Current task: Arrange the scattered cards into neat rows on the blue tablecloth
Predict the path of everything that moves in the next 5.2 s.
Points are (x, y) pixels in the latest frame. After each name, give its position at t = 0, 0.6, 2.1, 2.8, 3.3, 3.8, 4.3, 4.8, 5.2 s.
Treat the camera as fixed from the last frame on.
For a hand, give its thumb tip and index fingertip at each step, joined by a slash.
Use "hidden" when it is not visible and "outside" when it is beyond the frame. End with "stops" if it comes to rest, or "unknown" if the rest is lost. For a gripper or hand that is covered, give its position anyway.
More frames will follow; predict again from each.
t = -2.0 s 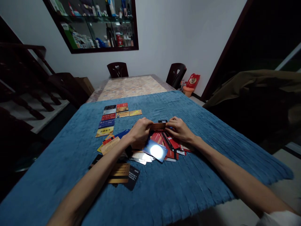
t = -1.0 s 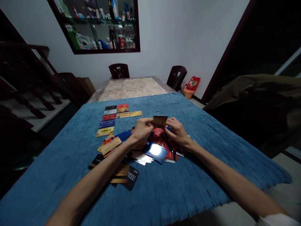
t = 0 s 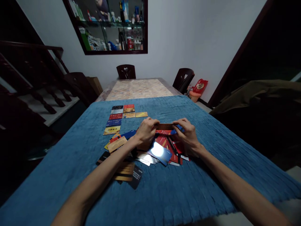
shiny gold card: (164, 127) (161, 125) (136, 114) (128, 109) stops
left hand: (155, 127)/(160, 126) (151, 125)/(157, 124) (132, 120)/(135, 112) (125, 113)/(126, 111) (125, 113)/(125, 113) unknown
right hand: (173, 125)/(170, 125) (167, 131)/(165, 121) (144, 120)/(141, 112) (134, 113)/(134, 109) (134, 113)/(134, 111) (135, 113)/(133, 111) (133, 118)/(133, 110) stops

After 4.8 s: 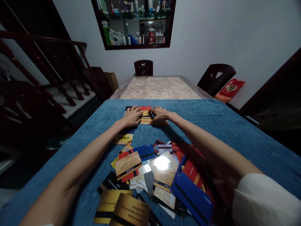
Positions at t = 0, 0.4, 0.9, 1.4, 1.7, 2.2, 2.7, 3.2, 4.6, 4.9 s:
blue card: (192, 197) (192, 197) (192, 197) (192, 197) (192, 197) (192, 197) (188, 184) (185, 176) (181, 162) (181, 161)
left hand: (140, 120)/(144, 115) (140, 120)/(143, 115) (143, 118)/(145, 113) (163, 138)/(168, 130) (182, 175)/(188, 166) (186, 199)/(192, 187) (179, 185)/(185, 172) (175, 181)/(180, 174) (164, 162)/(178, 151) (164, 161)/(177, 153)
right hand: (150, 124)/(148, 113) (149, 124)/(148, 113) (157, 119)/(155, 111) (179, 132)/(176, 132) (190, 150)/(186, 150) (197, 177)/(193, 173) (195, 200)/(185, 172) (196, 194)/(188, 179) (197, 164)/(186, 156) (194, 165)/(186, 156)

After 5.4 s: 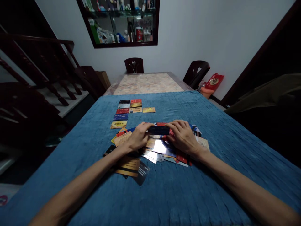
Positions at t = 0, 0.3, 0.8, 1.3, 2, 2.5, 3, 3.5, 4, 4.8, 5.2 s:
blue card: (159, 130) (158, 128) (148, 125) (126, 116) (121, 117) stops
tan VIP card with black stripe: (122, 139) (122, 139) (122, 139) (122, 139) (122, 139) (122, 139) (122, 139) (122, 139) (122, 139) (130, 137) (129, 138)
left hand: (146, 134)/(156, 127) (147, 132)/(154, 122) (140, 129)/(145, 118) (119, 121)/(124, 112) (115, 121)/(120, 117) (115, 121)/(119, 117) (114, 121)/(118, 118) (110, 120)/(116, 116) (116, 121)/(120, 120) (130, 142)/(132, 137) (128, 144)/(132, 136)
right hand: (167, 133)/(164, 125) (166, 132)/(164, 123) (156, 128)/(154, 119) (133, 120)/(131, 111) (126, 119)/(127, 116) (126, 120)/(126, 117) (126, 120)/(126, 117) (129, 119)/(127, 117) (128, 137)/(126, 132) (138, 142)/(134, 137) (139, 142)/(137, 140)

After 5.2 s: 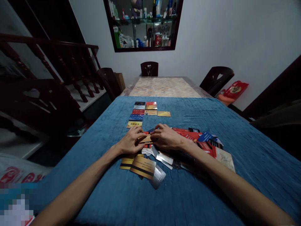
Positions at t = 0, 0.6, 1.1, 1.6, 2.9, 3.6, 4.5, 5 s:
tan VIP card with black stripe: (146, 139) (147, 132) (149, 134) (149, 133) (152, 122) (152, 111) stops
left hand: (143, 144)/(148, 137) (140, 137)/(146, 132) (140, 137)/(147, 129) (139, 137)/(146, 129) (145, 127)/(149, 117) (145, 114)/(147, 112) (146, 115)/(148, 114) (146, 114)/(148, 114)
right hand: (154, 143)/(152, 141) (155, 132)/(152, 134) (154, 132)/(150, 129) (155, 135)/(150, 129) (157, 127)/(155, 118) (156, 115)/(155, 111) (155, 114)/(155, 114) (157, 116)/(156, 112)

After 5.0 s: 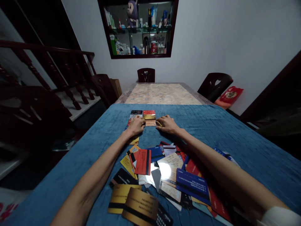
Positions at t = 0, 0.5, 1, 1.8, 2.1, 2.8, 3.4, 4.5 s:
red card with black stripe: (143, 161) (143, 161) (143, 161) (143, 161) (143, 161) (143, 161) (147, 157) (149, 153)
left hand: (144, 126)/(146, 125) (144, 126)/(146, 125) (144, 125)/(147, 125) (145, 124)/(147, 125) (145, 125)/(146, 127) (140, 150)/(143, 152) (150, 166)/(147, 159) (144, 157)/(146, 164)
right hand: (156, 127)/(156, 122) (162, 128)/(161, 124) (161, 126)/(159, 123) (162, 126)/(160, 122) (161, 128)/(156, 123) (153, 162)/(142, 156) (153, 164)/(149, 154) (155, 153)/(150, 152)

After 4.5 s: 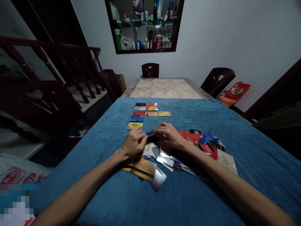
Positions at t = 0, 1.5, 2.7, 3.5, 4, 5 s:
red card with black stripe: (150, 136) (150, 131) (154, 116) (152, 103) (152, 105) (152, 106)
left hand: (146, 136)/(148, 142) (140, 133)/(145, 127) (148, 119)/(151, 111) (148, 104)/(149, 102) (148, 105)/(148, 106) (147, 106)/(148, 107)
right hand: (156, 135)/(151, 135) (157, 134)/(154, 126) (158, 120)/(156, 111) (157, 105)/(156, 101) (157, 106)/(155, 105) (156, 106)/(155, 104)

